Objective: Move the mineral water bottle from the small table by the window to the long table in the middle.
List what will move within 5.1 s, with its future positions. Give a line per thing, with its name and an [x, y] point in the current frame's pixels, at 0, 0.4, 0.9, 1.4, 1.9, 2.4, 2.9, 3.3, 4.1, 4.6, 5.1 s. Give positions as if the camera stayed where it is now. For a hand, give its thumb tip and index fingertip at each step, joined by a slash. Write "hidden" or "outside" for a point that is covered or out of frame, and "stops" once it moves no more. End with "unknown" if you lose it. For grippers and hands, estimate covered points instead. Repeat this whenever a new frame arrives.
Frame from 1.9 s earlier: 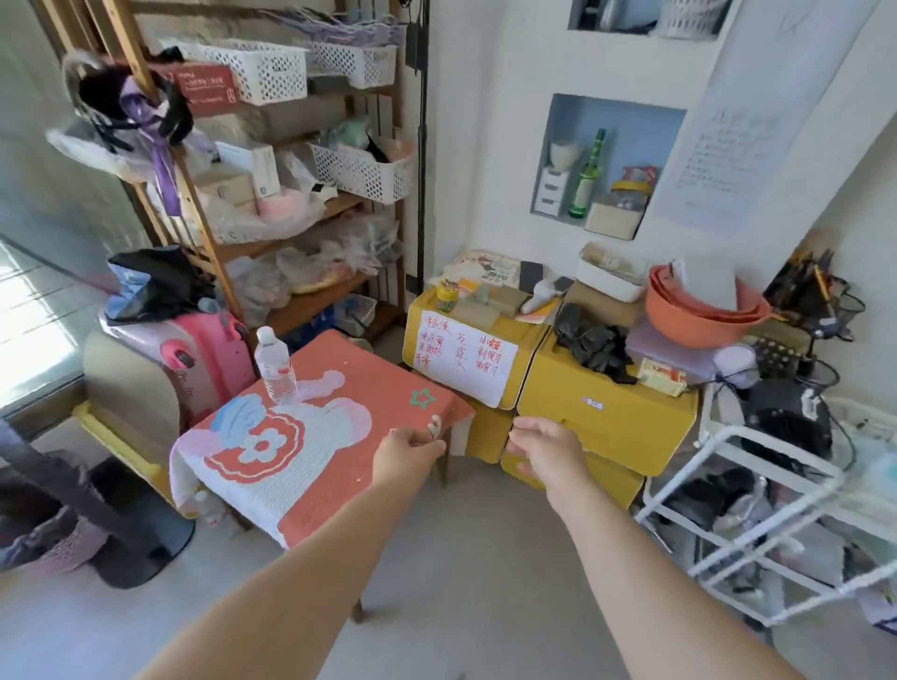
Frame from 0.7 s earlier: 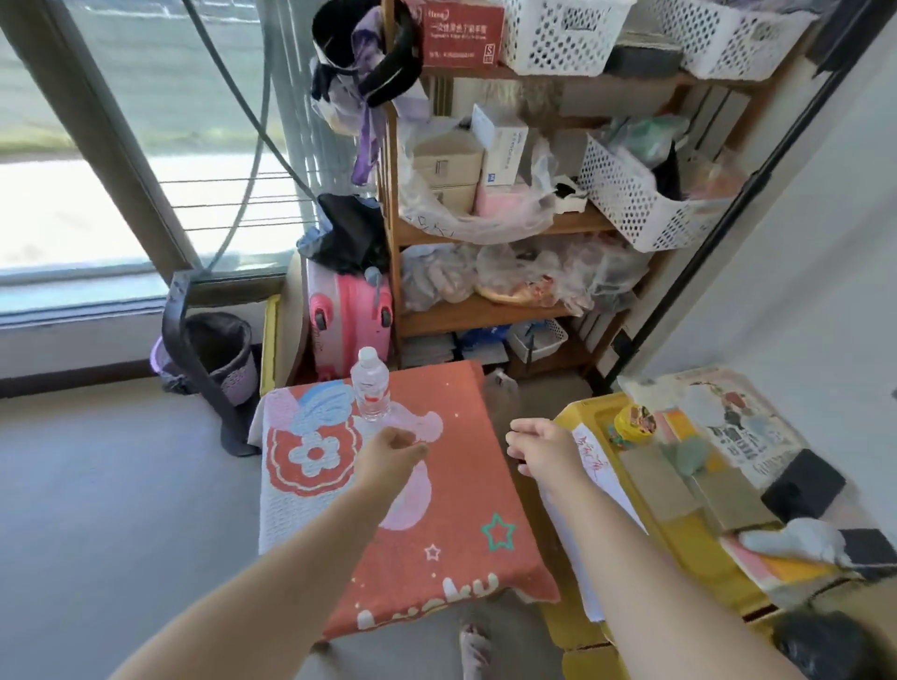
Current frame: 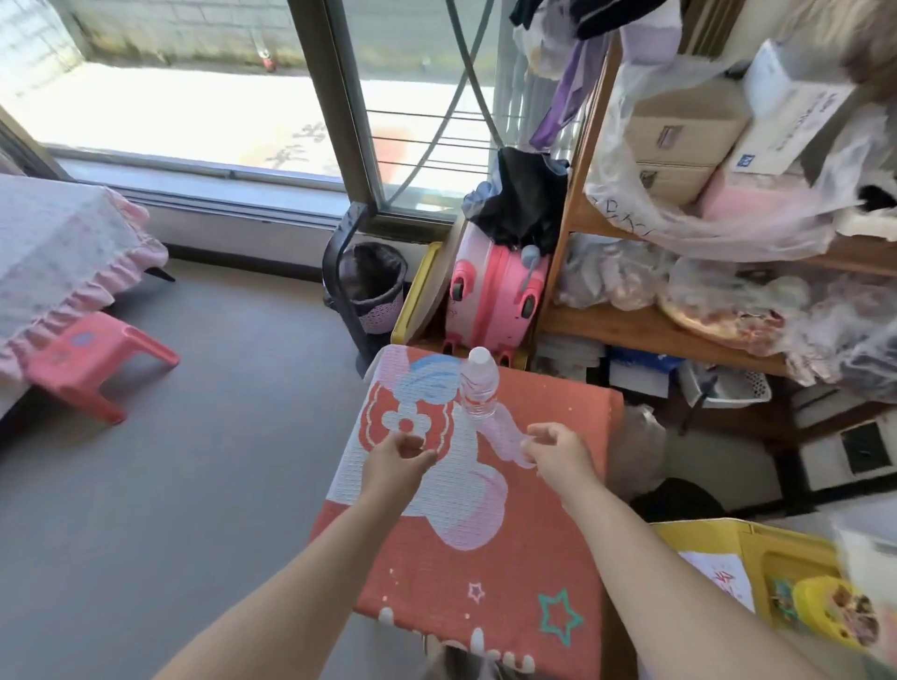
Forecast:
clear mineral water bottle: [479, 383] [479, 383] [483, 385] [484, 371] [428, 296] [186, 316] outside outside outside outside outside
left hand: [435, 449]/[423, 440] [455, 429]/[432, 414] [492, 408]/[478, 380] [490, 406]/[477, 383] [444, 339]/[434, 315] [224, 377]/[222, 342] outside outside outside outside outside
right hand: [524, 442]/[525, 426] [508, 404]/[524, 380] [466, 404]/[489, 359] [467, 387]/[479, 360] [400, 304]/[420, 260] [112, 330]/[160, 271] outside outside outside outside outside

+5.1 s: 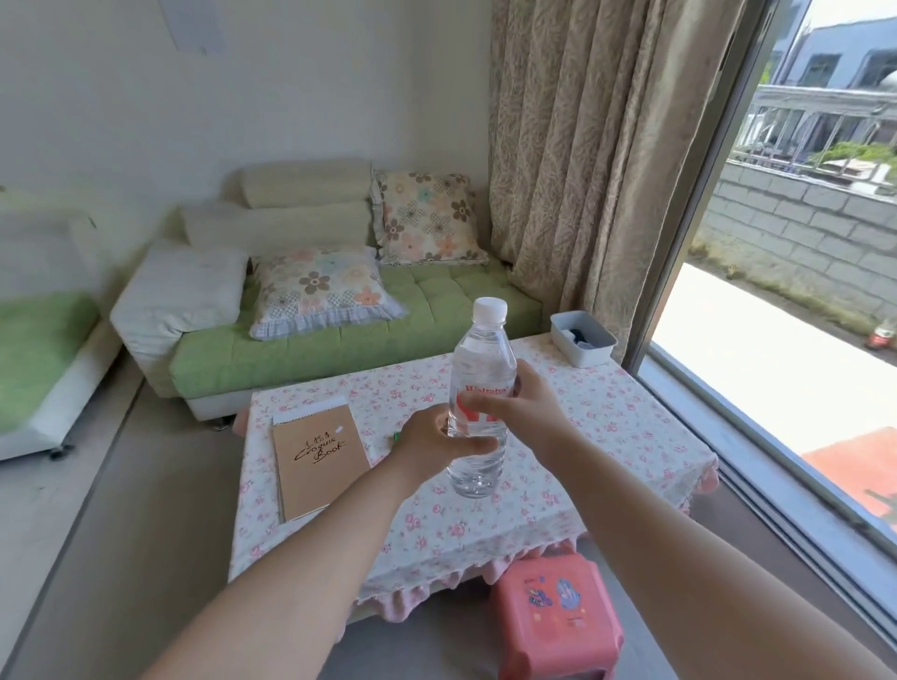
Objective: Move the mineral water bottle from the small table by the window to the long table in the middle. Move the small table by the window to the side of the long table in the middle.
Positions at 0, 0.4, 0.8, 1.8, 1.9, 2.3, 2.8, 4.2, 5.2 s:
clear mineral water bottle: [482, 398] [515, 332] [518, 322] [504, 366] [506, 371] [503, 372] [494, 361] [494, 361] hidden
left hand: [498, 442]/[483, 420] [530, 362]/[514, 351] [529, 345]/[513, 336] [510, 382]/[500, 372] [509, 387]/[500, 376] [507, 387]/[493, 376] [487, 375]/[476, 368] [597, 400]/[603, 397] unknown
right hand: [458, 401]/[478, 371] [503, 328]/[511, 312] [510, 321]/[516, 304] [499, 373]/[507, 357] [500, 378]/[508, 361] [501, 379]/[509, 362] [504, 359]/[514, 352] [621, 403]/[635, 407] unknown

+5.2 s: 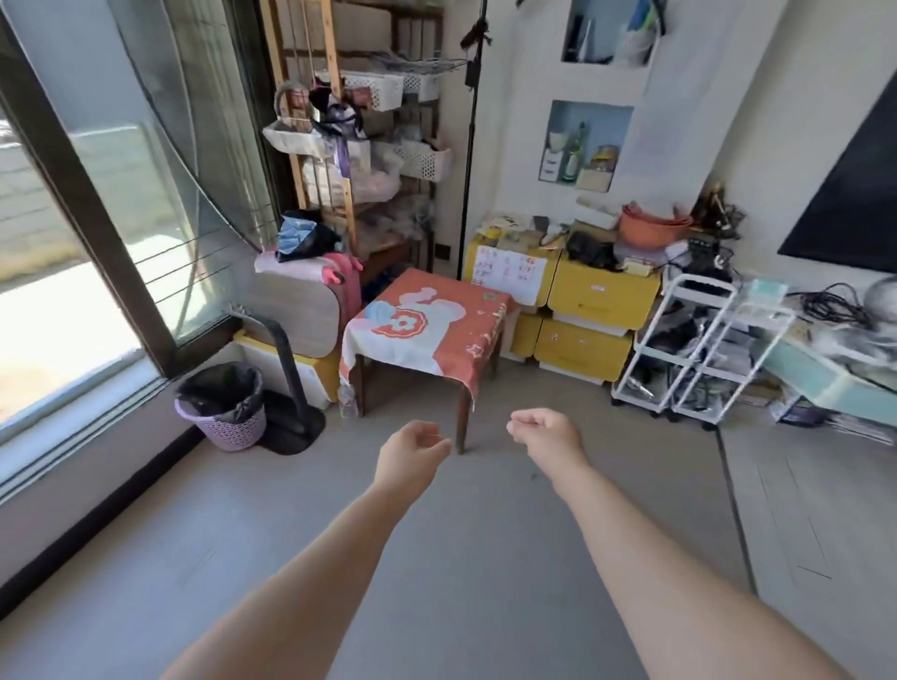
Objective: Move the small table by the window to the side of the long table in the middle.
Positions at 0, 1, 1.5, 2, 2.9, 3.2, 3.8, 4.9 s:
left hand: [447, 438]/[438, 426] [542, 276]/[536, 275] [556, 255]/[545, 257] [506, 244]/[497, 249] [426, 262]/[420, 269] [420, 285]/[414, 294] [407, 331]/[397, 342] [408, 329]/[413, 344]
right hand: [507, 427]/[507, 419] [580, 276]/[577, 275] [584, 250]/[580, 250] [533, 236]/[531, 236] [451, 253]/[450, 255] [446, 267]/[446, 271] [444, 286]/[443, 284] [441, 274]/[453, 278]

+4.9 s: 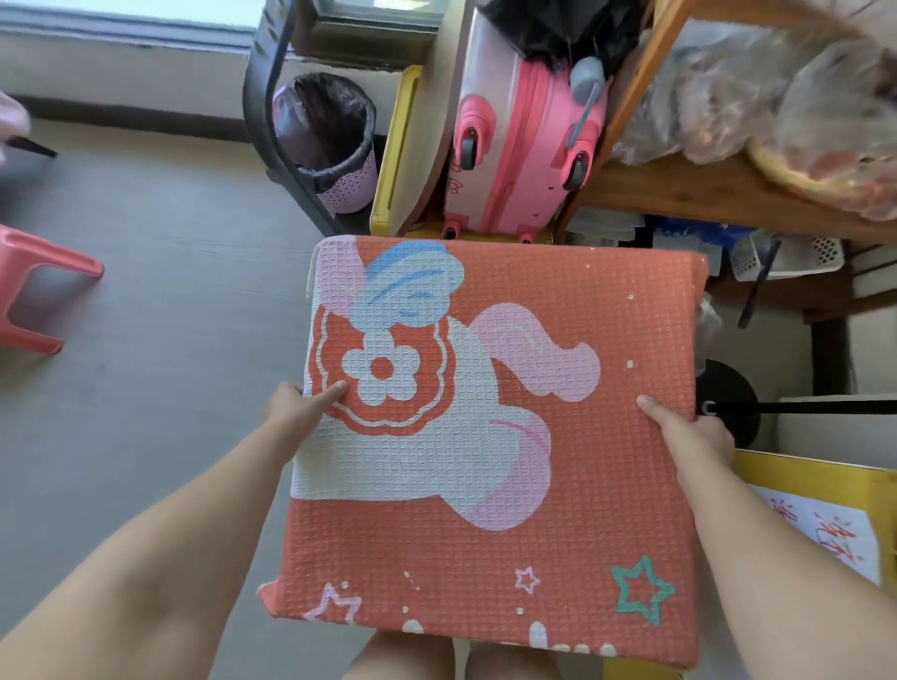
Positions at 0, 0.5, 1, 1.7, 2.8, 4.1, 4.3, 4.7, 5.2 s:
small table with coral unicorn cloth: [496, 432] [429, 450] [284, 591] outside outside outside outside outside outside
left hand: [348, 383]/[327, 404] [201, 427]/[189, 453] outside outside outside outside outside outside outside
right hand: [634, 394]/[662, 427] [608, 359]/[638, 386] [426, 406]/[507, 398] outside outside outside outside outside outside

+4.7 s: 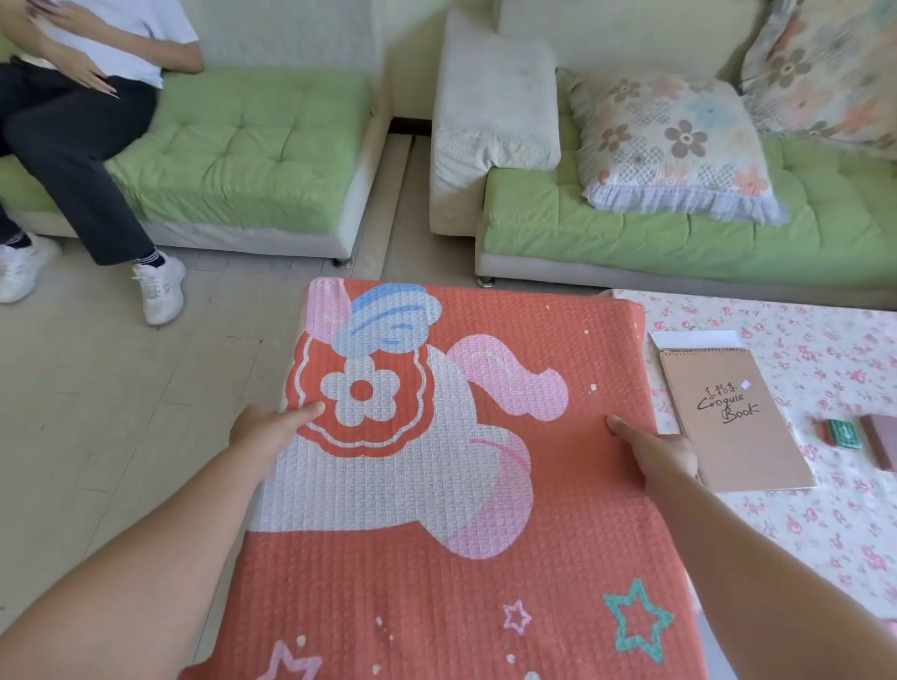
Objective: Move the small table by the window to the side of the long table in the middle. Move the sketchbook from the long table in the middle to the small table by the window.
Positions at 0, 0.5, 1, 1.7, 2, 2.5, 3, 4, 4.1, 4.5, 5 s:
small table with coral unicorn cloth: [462, 470] [462, 418] [475, 413] [488, 412] [487, 410] [481, 406] stops
left hand: [327, 404]/[310, 420] [355, 365]/[342, 382] [383, 368]/[371, 382] [398, 366]/[384, 383] [397, 373]/[381, 386] [454, 352]/[422, 349] [576, 385]/[546, 370] [815, 437]/[768, 429] [812, 427]/[773, 423] [765, 413]/[733, 415] [703, 427]/[663, 427]
right hand: [604, 414]/[633, 442] [567, 371]/[588, 392] [566, 374]/[588, 395] [577, 379]/[608, 394] [573, 394]/[606, 388] [588, 378]/[618, 369] [698, 448]/[724, 440] outside outside [866, 442]/[867, 440] [806, 448]/[795, 440]

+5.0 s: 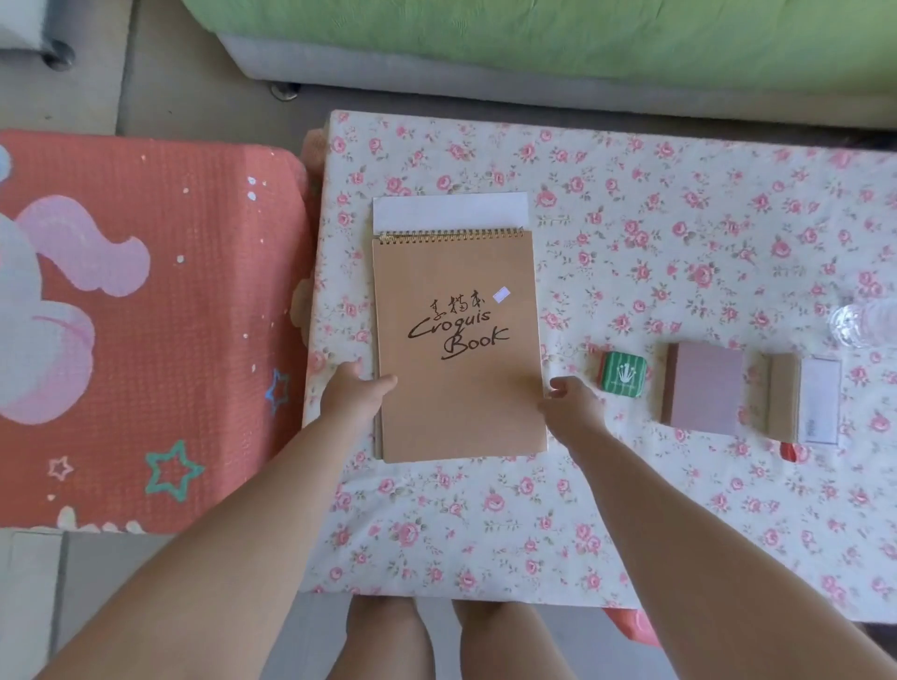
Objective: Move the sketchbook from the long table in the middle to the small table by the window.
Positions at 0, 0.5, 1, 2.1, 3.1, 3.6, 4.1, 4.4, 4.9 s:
brown spiral sketchbook: [458, 344] [454, 341] [451, 353] outside outside [32, 347] [49, 345] [32, 346] outside
left hand: [394, 373]/[358, 365] [395, 380]/[390, 386] [369, 377]/[366, 369] outside outside outside outside outside outside
right hand: [547, 401]/[553, 381] [537, 402]/[521, 388] [527, 409]/[530, 384] [109, 501]/[155, 429] outside [108, 411]/[126, 385] [109, 402]/[157, 385] [92, 400]/[150, 381] outside

